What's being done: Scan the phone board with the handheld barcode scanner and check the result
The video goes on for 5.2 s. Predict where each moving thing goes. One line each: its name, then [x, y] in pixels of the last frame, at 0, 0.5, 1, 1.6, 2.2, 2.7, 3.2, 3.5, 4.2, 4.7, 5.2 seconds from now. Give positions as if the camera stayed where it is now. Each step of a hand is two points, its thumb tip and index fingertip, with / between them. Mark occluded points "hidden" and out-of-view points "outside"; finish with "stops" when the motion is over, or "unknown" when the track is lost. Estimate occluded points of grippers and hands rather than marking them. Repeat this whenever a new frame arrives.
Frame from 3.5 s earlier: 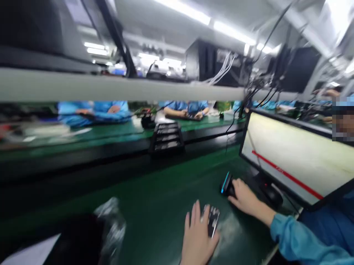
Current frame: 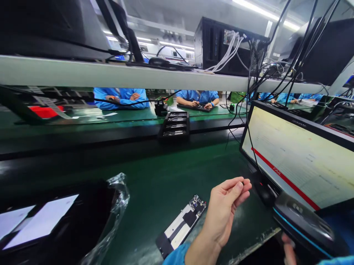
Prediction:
black handheld barcode scanner: hidden hidden [272, 215] [259, 205] [260, 206] [257, 209] [254, 206] [253, 204] [258, 200] [250, 197] [253, 200]
tiny phone camera module: [243, 183] [251, 187] [237, 189] [235, 194] [236, 194] [234, 198] [234, 197] [234, 196] [233, 198] [233, 199] [232, 201]
left hand: [245, 182]/[242, 179] [251, 184]/[253, 183] [238, 186]/[237, 184] [236, 190]/[234, 188] [235, 195]/[237, 192] [233, 199]/[236, 195] [233, 199]/[236, 195] [233, 199]/[236, 196] [233, 201]/[234, 199] [234, 216]/[234, 201] [231, 205]/[232, 202]

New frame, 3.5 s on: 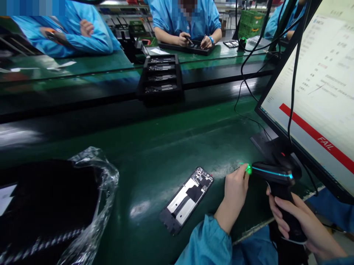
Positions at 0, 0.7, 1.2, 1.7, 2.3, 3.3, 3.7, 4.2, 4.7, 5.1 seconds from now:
black handheld barcode scanner: [277, 183] [284, 178] [276, 177] [277, 179] [278, 180] [275, 180] [272, 180] [274, 180] [279, 181] [279, 179]
left hand: [248, 172]/[251, 168] [247, 173]/[249, 171] [248, 190]/[249, 174] [244, 178]/[246, 175] [245, 178]/[246, 177] stops
right hand: [275, 196]/[270, 193] [284, 192]/[278, 187] [278, 185]/[278, 192] [280, 182]/[272, 190] [281, 186]/[274, 192] [276, 187]/[271, 194] [274, 182]/[268, 194] [277, 181]/[270, 194] [280, 182]/[290, 211] [283, 185]/[275, 196]

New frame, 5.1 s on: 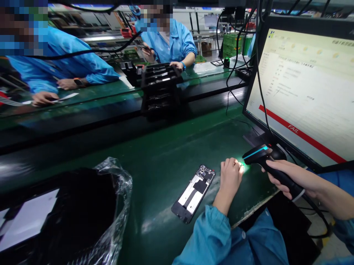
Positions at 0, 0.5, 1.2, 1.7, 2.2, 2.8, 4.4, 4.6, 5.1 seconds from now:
black handheld barcode scanner: [264, 160] [265, 161] [248, 153] stops
open phone chassis with circuit board: [194, 194] [194, 194] [195, 182] [201, 188] [205, 190] [204, 190] [210, 194] [207, 198] [212, 201]
tiny phone camera module: [241, 164] hidden hidden [214, 170] [202, 168] [200, 166] hidden hidden hidden
left hand: [242, 168]/[241, 169] [240, 167]/[242, 167] [215, 177]/[218, 180] [205, 187]/[198, 167] [209, 184]/[197, 164] [207, 180]/[197, 163] [199, 173]/[203, 166] [199, 173]/[202, 167] [209, 173]/[211, 171]
right hand: [266, 162]/[263, 174] [264, 166]/[266, 176] [223, 182]/[219, 176] [214, 169]/[217, 168] [205, 168]/[200, 170] [203, 167]/[202, 173] [205, 167]/[206, 167] [209, 170]/[209, 172] [212, 173]/[211, 180]

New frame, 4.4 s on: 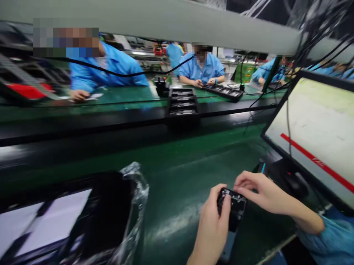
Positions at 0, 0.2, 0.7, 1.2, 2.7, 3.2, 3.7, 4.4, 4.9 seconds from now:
open phone chassis with circuit board: [230, 222] [224, 227] [230, 231] [234, 223] [236, 232] [237, 229] [235, 236] [230, 225] [224, 220]
left hand: [225, 197]/[226, 190] [225, 197]/[224, 190] [233, 198]/[233, 196] [234, 202]/[235, 192] [240, 207]/[241, 203] [239, 205]/[239, 200] [234, 203]/[236, 195] [234, 199]/[232, 193] [241, 215]/[237, 192]
right hand: [234, 192]/[233, 192] [236, 195]/[232, 197] [239, 199]/[235, 207] [242, 199]/[237, 199] [251, 206]/[246, 208] [248, 204]/[243, 207] [243, 199]/[238, 201] [240, 197]/[237, 198] [241, 194]/[238, 195]

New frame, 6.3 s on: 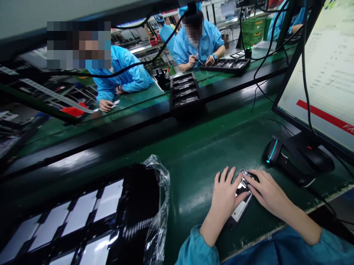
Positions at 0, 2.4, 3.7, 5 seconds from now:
black handheld barcode scanner: [284, 158] [288, 159] [249, 181] [273, 173]
open phone chassis with circuit board: [241, 196] [237, 199] [235, 202] [243, 203]
left hand: [247, 192]/[243, 174] [261, 190]/[246, 172] [263, 188]/[246, 172] [254, 204]/[250, 170]
right hand: [252, 184]/[244, 176] [280, 166]/[279, 160] [254, 186]/[261, 183] [261, 171]/[259, 173]

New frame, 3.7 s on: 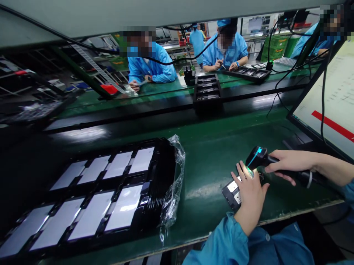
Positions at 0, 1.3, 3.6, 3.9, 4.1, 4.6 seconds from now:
black handheld barcode scanner: [267, 161] [280, 166] [260, 163] [263, 156] [262, 157] [259, 167]
open phone chassis with circuit board: [241, 190] [250, 189] [254, 187] stops
flat gray phone battery: hidden hidden hidden [245, 178] [238, 175] [224, 157]
left hand: [269, 184]/[255, 167] [260, 194]/[260, 164] unknown
right hand: [266, 171]/[272, 171] [270, 167]/[267, 169] [248, 166]/[245, 164] [257, 163]/[248, 158] [257, 163]/[248, 158] [257, 175]/[251, 168]

